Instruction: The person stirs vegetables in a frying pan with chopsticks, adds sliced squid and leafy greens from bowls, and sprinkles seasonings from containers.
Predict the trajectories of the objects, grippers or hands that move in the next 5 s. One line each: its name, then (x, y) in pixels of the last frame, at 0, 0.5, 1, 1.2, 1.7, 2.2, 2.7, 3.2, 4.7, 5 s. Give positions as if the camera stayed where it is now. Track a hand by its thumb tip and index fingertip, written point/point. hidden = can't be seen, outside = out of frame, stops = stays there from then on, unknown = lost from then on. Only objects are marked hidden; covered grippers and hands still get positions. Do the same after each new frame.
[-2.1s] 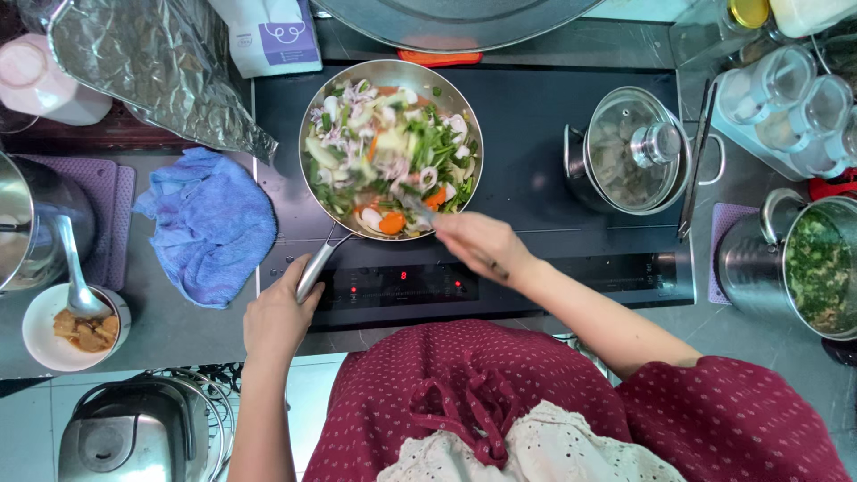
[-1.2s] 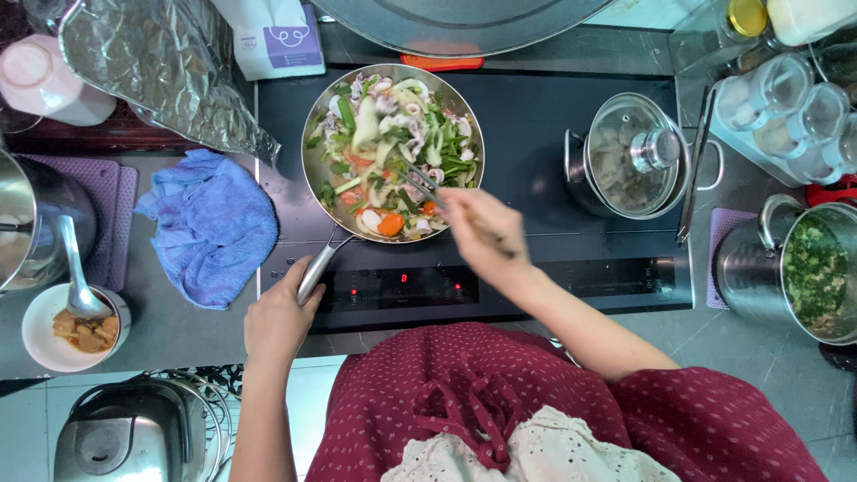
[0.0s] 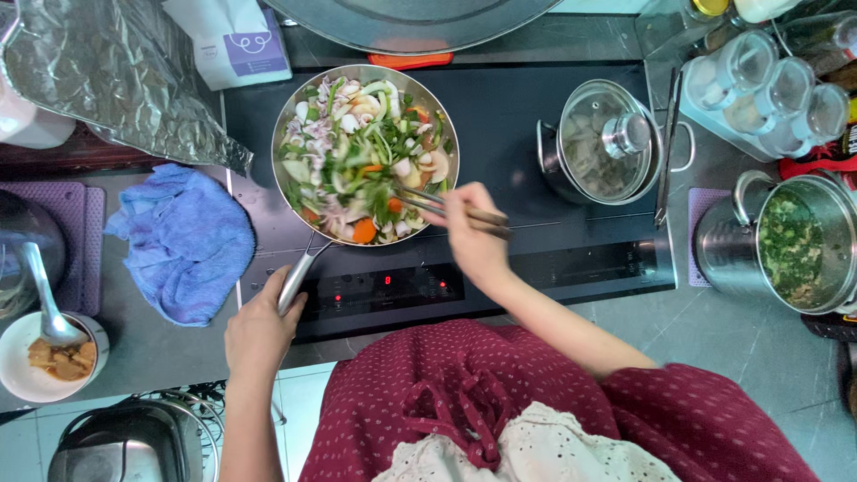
pair of metal chopsticks with brown handles: (449, 210) (460, 239) (541, 139) (499, 98) (436, 123) (368, 250) (445, 197) (472, 195) (416, 239) (463, 184)
right hand: (445, 198)/(444, 204) (459, 251)/(452, 240) (525, 125)/(522, 138) (509, 76)/(503, 85) (436, 108)/(436, 114) (355, 257)/(351, 250) (444, 190)/(441, 189) (474, 180)/(471, 188) (414, 237)/(410, 234) (455, 174)/(453, 174)

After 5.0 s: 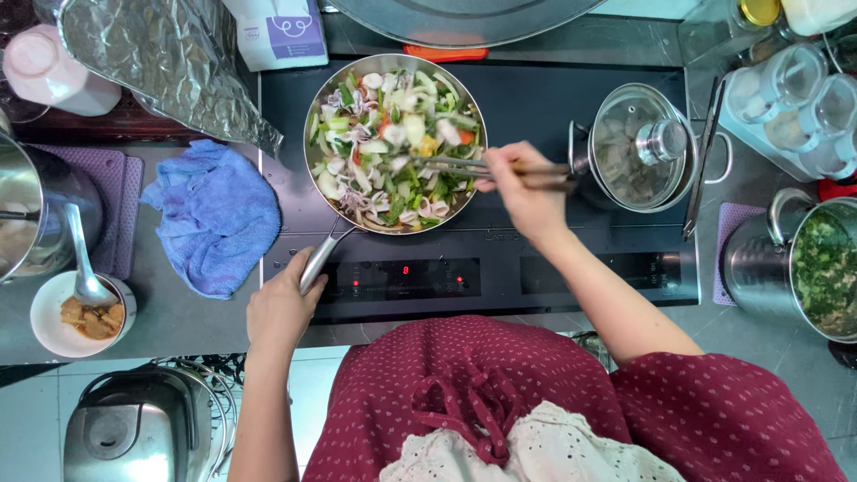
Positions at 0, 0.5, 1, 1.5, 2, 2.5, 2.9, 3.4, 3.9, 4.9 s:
pair of metal chopsticks with brown handles: (493, 170) (420, 232) (381, 181) (503, 219) (539, 161) (537, 178) (516, 222) (526, 227) (536, 231) (536, 231)
clear flip-lid container of white seasoning: (777, 82) (777, 82) (777, 82) (777, 82) (777, 82) (777, 82) (777, 82) (777, 82) (781, 72) (468, 196)
left hand: (324, 279)/(309, 250) (325, 279)/(310, 251) (325, 281)/(311, 253) (327, 279)/(313, 250) (324, 277)/(311, 248) (321, 283)/(297, 246) (443, 254)/(459, 219) (821, 123)/(777, 114) (771, 83)/(758, 97) (464, 266)/(455, 246)
right hand: (484, 161)/(482, 161) (413, 228)/(411, 225) (360, 161)/(362, 175) (488, 227)/(485, 220) (521, 154)/(519, 161) (530, 163)/(525, 175) (482, 252)/(511, 214) (791, 320)/(772, 298) outside/(841, 261) (507, 209)/(517, 190)

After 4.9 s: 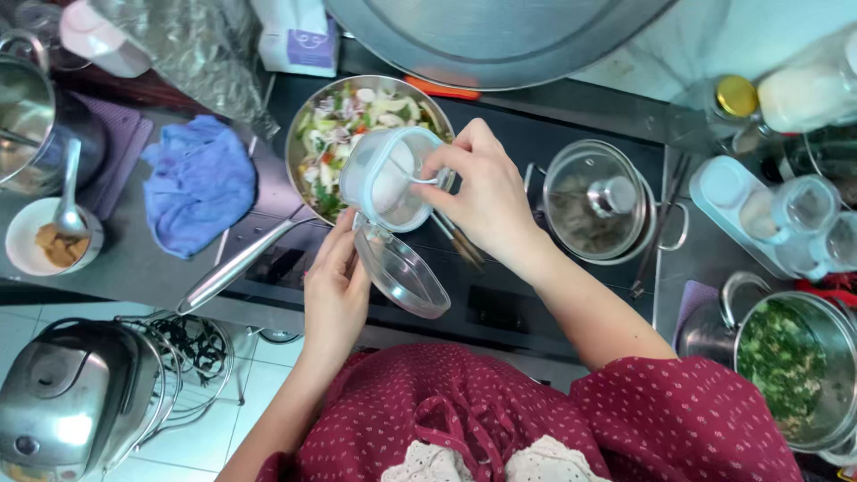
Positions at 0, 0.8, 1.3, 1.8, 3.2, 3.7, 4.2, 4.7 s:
clear flip-lid container of white seasoning: (392, 178) (356, 171) (261, 173) (349, 155) (740, 166) stops
small pale blue seasoning spoon: (412, 175) (381, 173) (405, 101) (366, 150) hidden hidden hidden hidden
left hand: (373, 244)/(371, 225) (344, 237)/(339, 222) (264, 240)/(255, 223) (324, 229)/(309, 205) outside unknown
right hand: (421, 191)/(433, 172) (414, 169)/(423, 171) (425, 140)/(434, 136) (442, 192)/(448, 176) outside outside unknown

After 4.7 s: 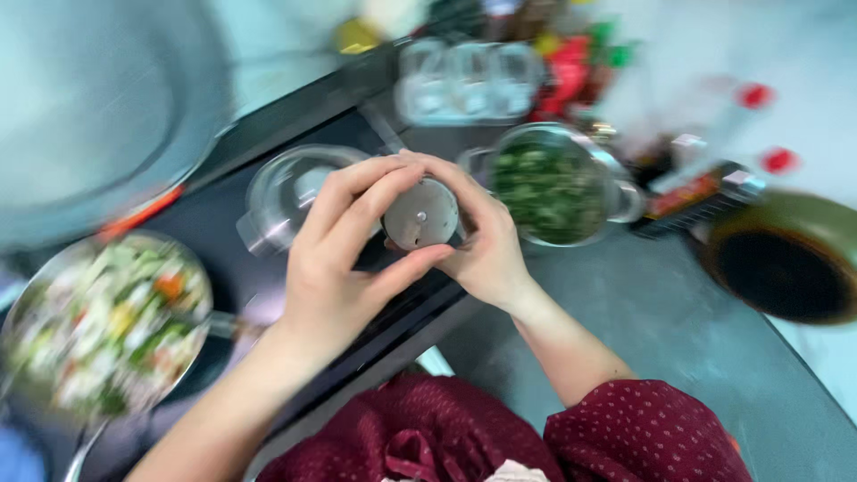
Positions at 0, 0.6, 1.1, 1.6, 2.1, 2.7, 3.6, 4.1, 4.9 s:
glass pepper shaker with perforated metal lid: (420, 217) (211, 309) (162, 332) (116, 290) (98, 270) (77, 281) (131, 267) (158, 234) (433, 308)
left hand: (442, 254)/(411, 170) (244, 295)/(142, 313) (200, 327)/(88, 339) (60, 386)/outside outside outside outside (65, 479)/(25, 479) (426, 355)/(437, 278)
right hand: (406, 245)/(416, 161) (189, 316)/(214, 266) (175, 348)/(148, 294) (160, 292)/(84, 270) (123, 256)/(59, 264) (118, 273)/(39, 280) (155, 259)/(81, 263) (180, 259)/(136, 215) (473, 330)/(424, 268)

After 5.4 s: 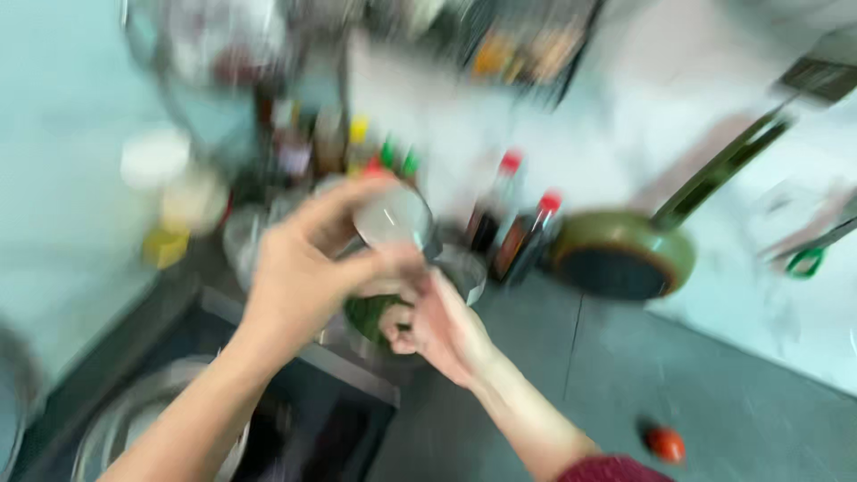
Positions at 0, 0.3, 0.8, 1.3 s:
left hand: (407, 258)/(401, 190) outside (377, 6)/(363, 4) (288, 194)/(291, 211)
right hand: (432, 271)/(388, 273) (525, 115)/(517, 83) (536, 60)/(530, 44) (361, 135)/(350, 128)

